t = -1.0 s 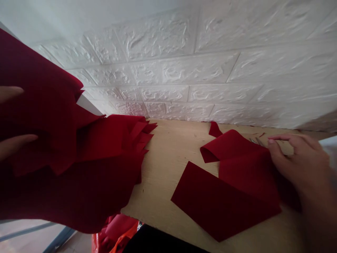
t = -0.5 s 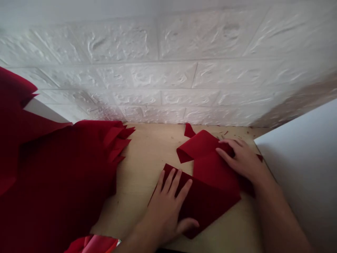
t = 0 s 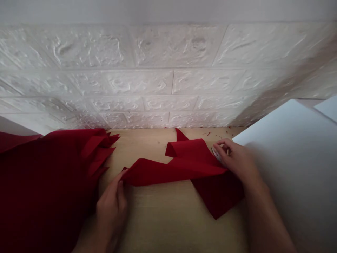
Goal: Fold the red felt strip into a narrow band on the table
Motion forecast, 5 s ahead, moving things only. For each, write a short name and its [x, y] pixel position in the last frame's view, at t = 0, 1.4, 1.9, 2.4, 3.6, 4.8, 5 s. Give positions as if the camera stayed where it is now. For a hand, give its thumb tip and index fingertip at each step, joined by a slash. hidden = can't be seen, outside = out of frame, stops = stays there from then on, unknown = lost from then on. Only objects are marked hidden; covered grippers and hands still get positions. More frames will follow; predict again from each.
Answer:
red felt strip: [187, 169] [187, 150] hidden hidden [172, 159] [162, 159] [161, 156]
left hand: [120, 183]/[125, 171] [131, 98]/[155, 117] unknown
right hand: [214, 146]/[215, 148] [198, 101]/[196, 120] unknown

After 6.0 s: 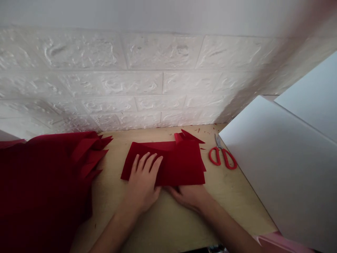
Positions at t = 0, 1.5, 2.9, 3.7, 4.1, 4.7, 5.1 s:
red felt strip: [168, 163] [158, 155] [157, 157] [154, 159] [153, 153] [154, 150] [153, 150]
left hand: [154, 179]/[162, 157] [112, 165]/[105, 147] [127, 168]/[127, 158] [116, 175]/[129, 166] [139, 164]/[146, 157] [143, 165]/[146, 154] [144, 164]/[146, 156]
right hand: [167, 184]/[167, 170] [188, 165]/[190, 155] [186, 169]/[189, 156] [186, 170]/[188, 157] [187, 165]/[189, 154] [188, 160]/[185, 153] [188, 160]/[186, 155]

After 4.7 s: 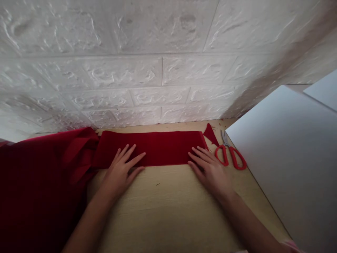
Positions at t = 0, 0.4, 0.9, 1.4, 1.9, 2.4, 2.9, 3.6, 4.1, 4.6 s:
left hand: [141, 166]/[144, 154] [142, 165]/[144, 156] [142, 165]/[143, 156] [145, 164]/[144, 155] [196, 152]/[194, 139] [203, 160]/[202, 143] [182, 132]/[180, 130] [196, 135]/[194, 132] [203, 133]/[200, 137] [201, 134]/[198, 139]
right hand: [191, 161]/[187, 153] [191, 161]/[189, 154] [192, 161]/[193, 155] [192, 159]/[191, 155] [207, 143]/[208, 144] [209, 141]/[206, 139] [207, 141]/[206, 139] [209, 138]/[205, 141] [207, 139]/[204, 141] [207, 139]/[202, 142]

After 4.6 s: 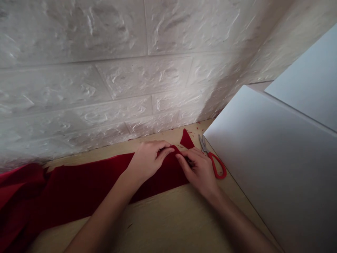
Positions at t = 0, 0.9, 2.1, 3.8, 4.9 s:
red felt strip: [111, 181] [104, 181] [111, 178] [113, 176] [123, 172]
left hand: [172, 149]/[171, 154] [153, 134]/[154, 138] [166, 136]/[166, 140] [170, 138]/[169, 136] [123, 164]/[117, 149]
right hand: [178, 154]/[175, 157] [180, 156]/[176, 156] [183, 159]/[185, 169] [177, 132]/[169, 126] [163, 137]/[161, 131]

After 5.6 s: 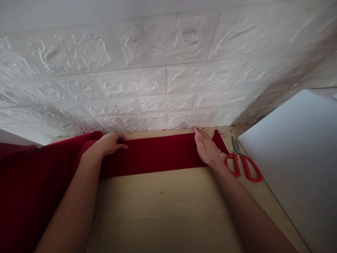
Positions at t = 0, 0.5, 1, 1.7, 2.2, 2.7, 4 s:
red felt strip: [157, 154] [156, 153] [157, 153] [150, 153] [157, 153] stops
left hand: [127, 146]/[125, 144] [121, 141]/[122, 141] [117, 140]/[120, 142] [170, 147]/[169, 137] [141, 148]/[135, 137] [129, 147]/[120, 138] [132, 148]/[117, 138]
right hand: [196, 132]/[191, 128] [192, 136]/[191, 129] [194, 139]/[194, 127] [193, 139]/[192, 129] [193, 140]/[193, 130] [193, 139]/[193, 130] [189, 140]/[194, 130]

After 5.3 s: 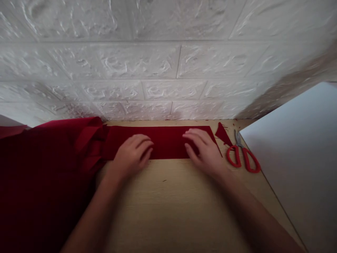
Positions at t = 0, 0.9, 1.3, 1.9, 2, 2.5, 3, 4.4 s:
left hand: [150, 148]/[151, 143] [158, 159]/[161, 158] [158, 159]/[160, 159] [140, 141]/[132, 131] [134, 141]/[123, 131] [134, 143]/[116, 131] stops
right hand: [187, 144]/[182, 136] [178, 159]/[173, 158] [177, 159]/[174, 158] [177, 159]/[173, 159] [177, 159]/[174, 158] [178, 160]/[174, 159] [194, 138]/[198, 128] [193, 138]/[202, 128]

